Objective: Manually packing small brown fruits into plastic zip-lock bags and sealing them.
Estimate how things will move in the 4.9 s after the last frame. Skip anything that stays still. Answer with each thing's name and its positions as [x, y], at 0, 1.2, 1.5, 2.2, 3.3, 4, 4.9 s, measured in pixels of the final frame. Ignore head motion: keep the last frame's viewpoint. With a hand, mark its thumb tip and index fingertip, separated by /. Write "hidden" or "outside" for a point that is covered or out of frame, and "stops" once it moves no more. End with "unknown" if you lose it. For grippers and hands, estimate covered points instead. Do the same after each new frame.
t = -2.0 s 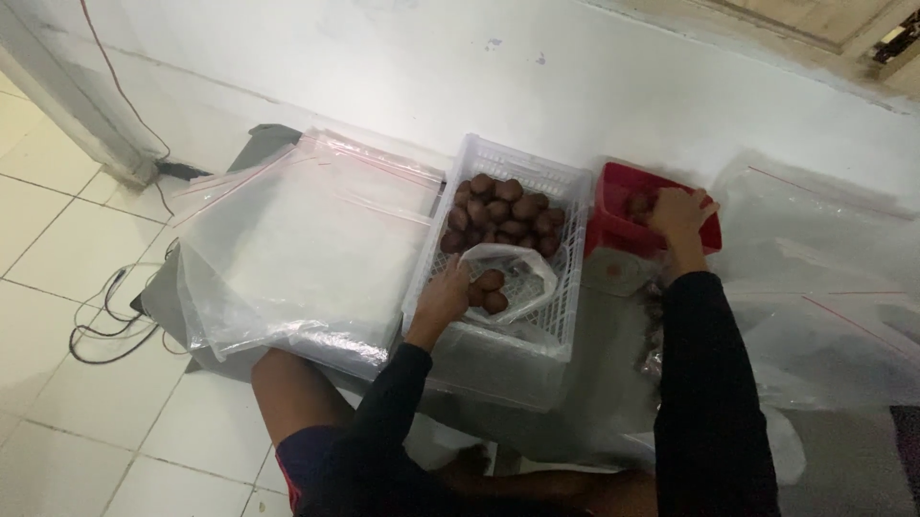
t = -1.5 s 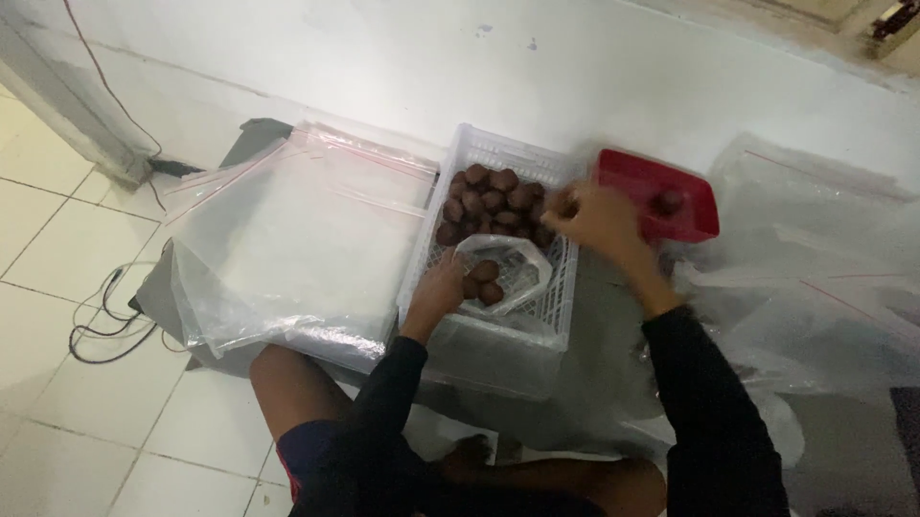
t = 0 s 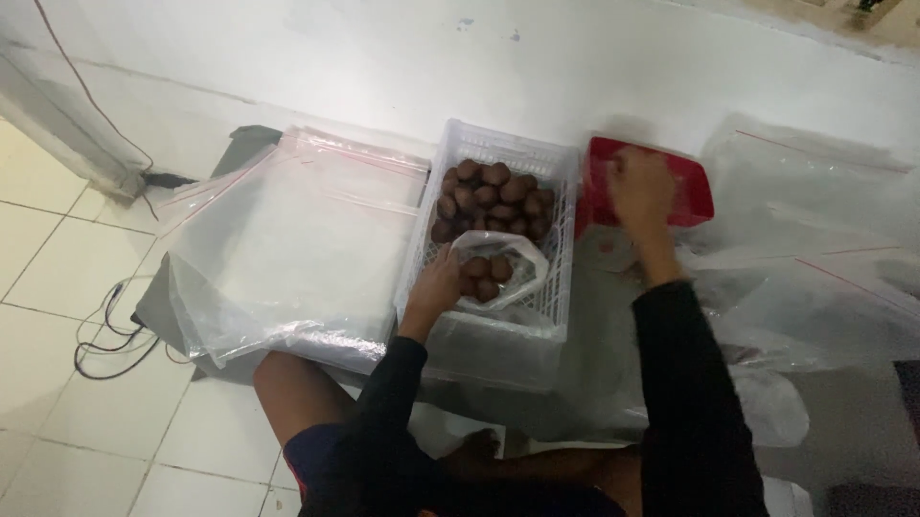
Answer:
small brown fruit: [620, 168] [513, 257] hidden hidden hidden hidden hidden
left hand: [453, 278]/[456, 251] [455, 278]/[455, 250] [456, 278]/[458, 249] [451, 277]/[459, 251] [462, 255]/[441, 237] [460, 265]/[452, 236] [432, 240]/[428, 235]
right hand: [611, 162]/[620, 161] [521, 273]/[512, 242] [523, 260]/[513, 253] [528, 253]/[525, 236] [516, 243]/[531, 259] [525, 263]/[540, 253] [582, 276]/[584, 268]

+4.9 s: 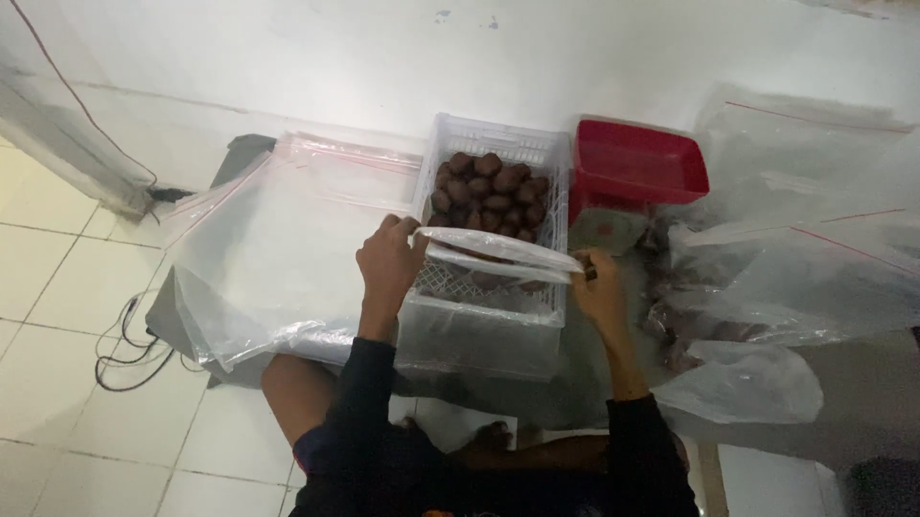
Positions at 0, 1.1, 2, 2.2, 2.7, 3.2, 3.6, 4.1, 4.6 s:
clear zip-lock bag with brown fruits: [494, 260] [496, 279] [490, 273] [489, 276] [487, 282] [491, 289] [496, 291] [494, 295] [494, 286]
left hand: [421, 237]/[417, 232] [435, 284]/[435, 270] [410, 260]/[407, 249] [404, 255]/[400, 247] [401, 260]/[399, 259] [428, 268]/[418, 271] [427, 272]/[440, 267] [446, 280]/[432, 277] [410, 271]/[406, 267]
right hand: [574, 263]/[576, 256] [566, 304]/[563, 297] [571, 282]/[583, 284] [582, 283]/[590, 284] [567, 291]/[574, 281] [564, 291]/[569, 291] [560, 278]/[569, 293] [553, 287]/[562, 292] [582, 297]/[591, 303]

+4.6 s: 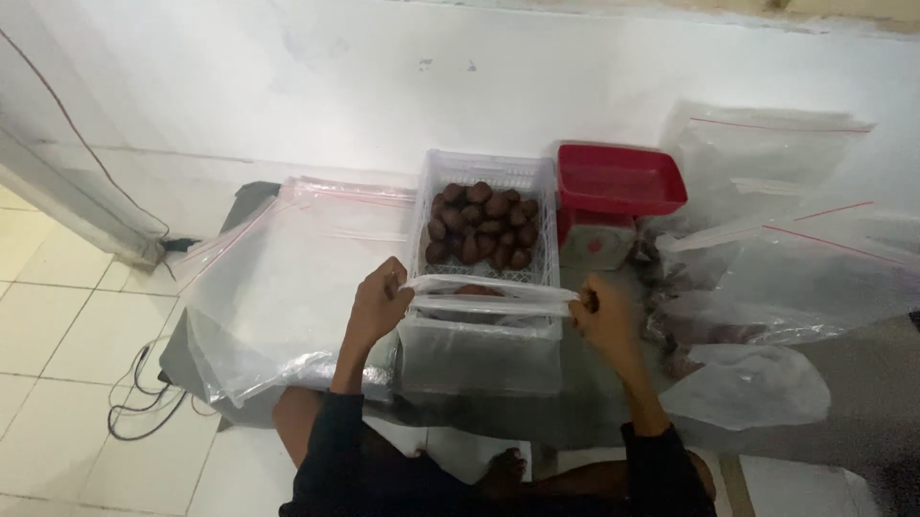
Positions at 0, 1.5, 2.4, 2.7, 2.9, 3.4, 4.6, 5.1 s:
clear zip-lock bag with brown fruits: [489, 299] [502, 293] [495, 289] [487, 288] [487, 285] [491, 283] stops
left hand: [408, 291]/[404, 287] [433, 295]/[430, 287] [443, 277]/[437, 273] [417, 269]/[414, 265] [398, 265]/[398, 257] [409, 259]/[405, 251] [443, 273]/[440, 267] [408, 256]/[406, 251]
right hand: [574, 303]/[582, 308] [570, 295]/[574, 288] [556, 282]/[565, 280] [565, 276]/[574, 272] [579, 276]/[586, 275] [581, 271]/[580, 262] [560, 267]/[569, 268] [586, 261]/[593, 260]

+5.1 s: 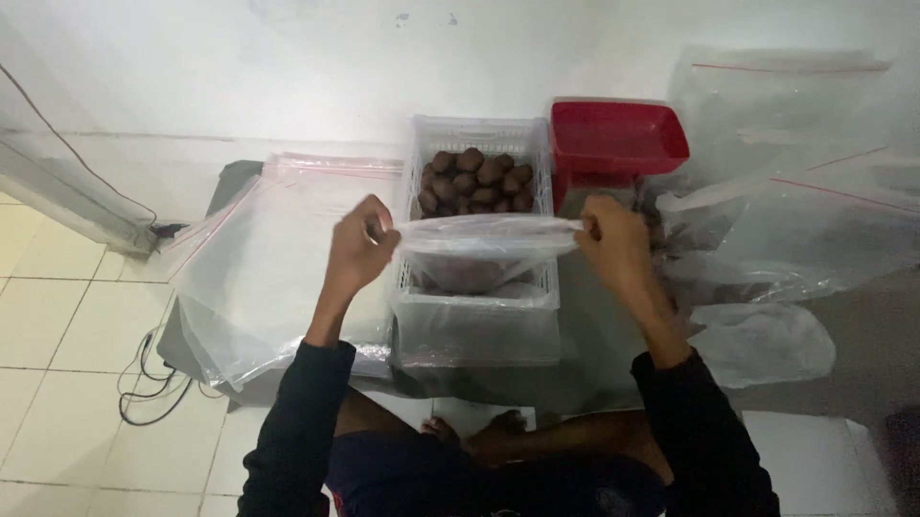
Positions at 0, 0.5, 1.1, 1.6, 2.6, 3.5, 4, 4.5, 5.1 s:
clear zip-lock bag with brown fruits: [482, 251] [476, 239] [486, 251] [488, 258] [493, 259] [496, 255] stops
left hand: [392, 234]/[390, 229] [381, 204]/[381, 198] [435, 248]/[426, 246] [423, 266]/[424, 258] [389, 244]/[394, 232] [414, 254]/[410, 248] [419, 271]/[417, 260] [429, 260]/[421, 266] [394, 231]/[388, 222]
right hand: [581, 230]/[588, 229] [579, 206]/[576, 194] [540, 231]/[553, 236] [563, 248]/[566, 240] [605, 248]/[610, 230] [583, 238]/[588, 241] [588, 234]/[585, 231] [587, 246]/[602, 246] [613, 241]/[621, 234]

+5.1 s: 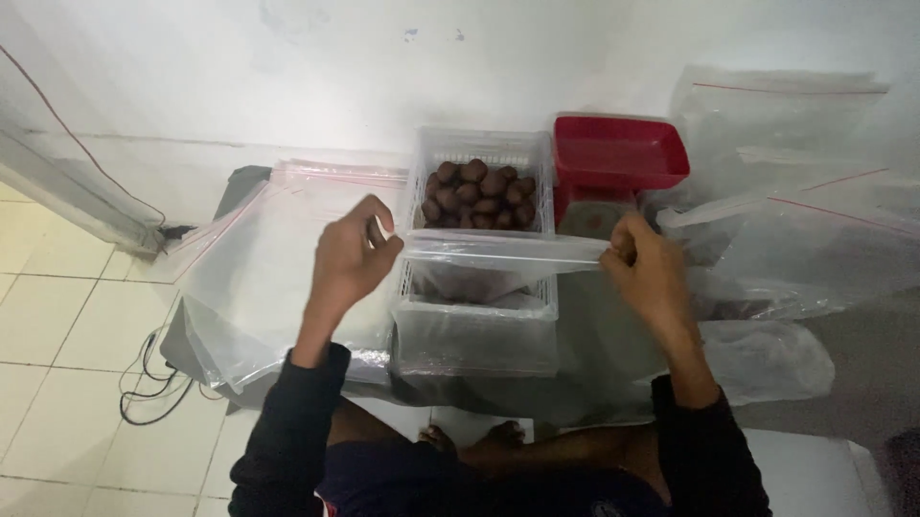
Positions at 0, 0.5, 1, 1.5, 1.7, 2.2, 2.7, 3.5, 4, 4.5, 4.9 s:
left hand: [394, 240]/[389, 232] [389, 246]/[405, 250] [414, 247]/[418, 240] [409, 256]/[413, 247] [407, 267]/[413, 259] [415, 270]/[414, 267] [414, 265]/[402, 237] [436, 248]/[440, 239] [437, 249]/[443, 242] stops
right hand: [610, 255]/[617, 248] [617, 261]/[613, 269] [581, 231]/[603, 205] [495, 294]/[489, 256] [502, 271]/[505, 272] [493, 287]/[494, 286] [518, 269]/[517, 267] [468, 254]/[466, 246] [460, 255]/[459, 246] stops

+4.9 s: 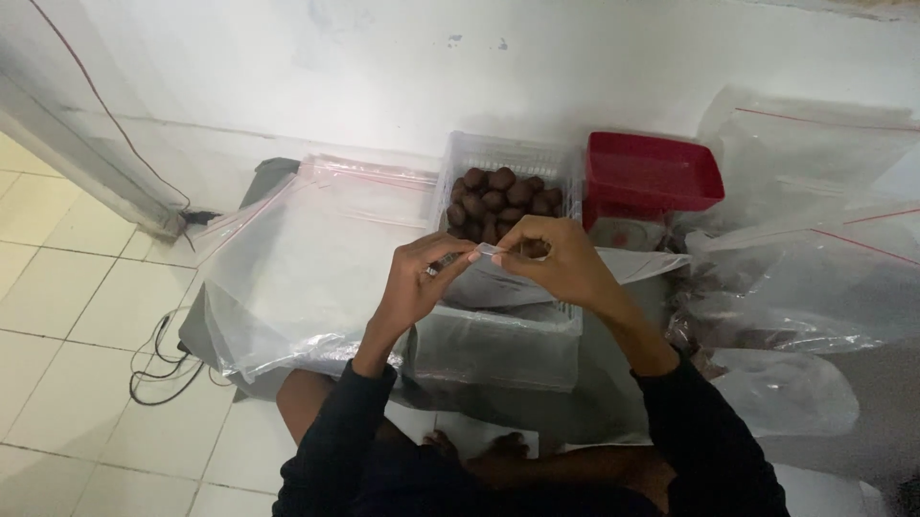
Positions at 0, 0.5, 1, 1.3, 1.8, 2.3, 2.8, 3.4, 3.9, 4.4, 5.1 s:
clear zip-lock bag with brown fruits: [525, 287] [517, 293] [516, 292] [519, 296] [560, 286] [594, 284] [589, 288] [577, 288] [547, 297] [522, 294] [540, 296]
left hand: [474, 255]/[483, 250] [475, 258]/[479, 255] [479, 257]/[482, 259] [471, 273]/[464, 273] [457, 287]/[450, 292] [459, 289]/[454, 292] [452, 290]/[448, 293] [472, 283]/[466, 283] [469, 292]/[475, 301] [455, 298]/[463, 304] [506, 320]/[481, 272]
right hand: [494, 257]/[495, 256] [489, 256]/[488, 255] [493, 258]/[495, 257] [484, 273]/[491, 273] [492, 294]/[493, 283] [504, 296]/[496, 283] [523, 297]/[522, 290] [513, 284]/[523, 286] [518, 298]/[537, 305] [532, 302]/[545, 305] [577, 281]/[588, 293]

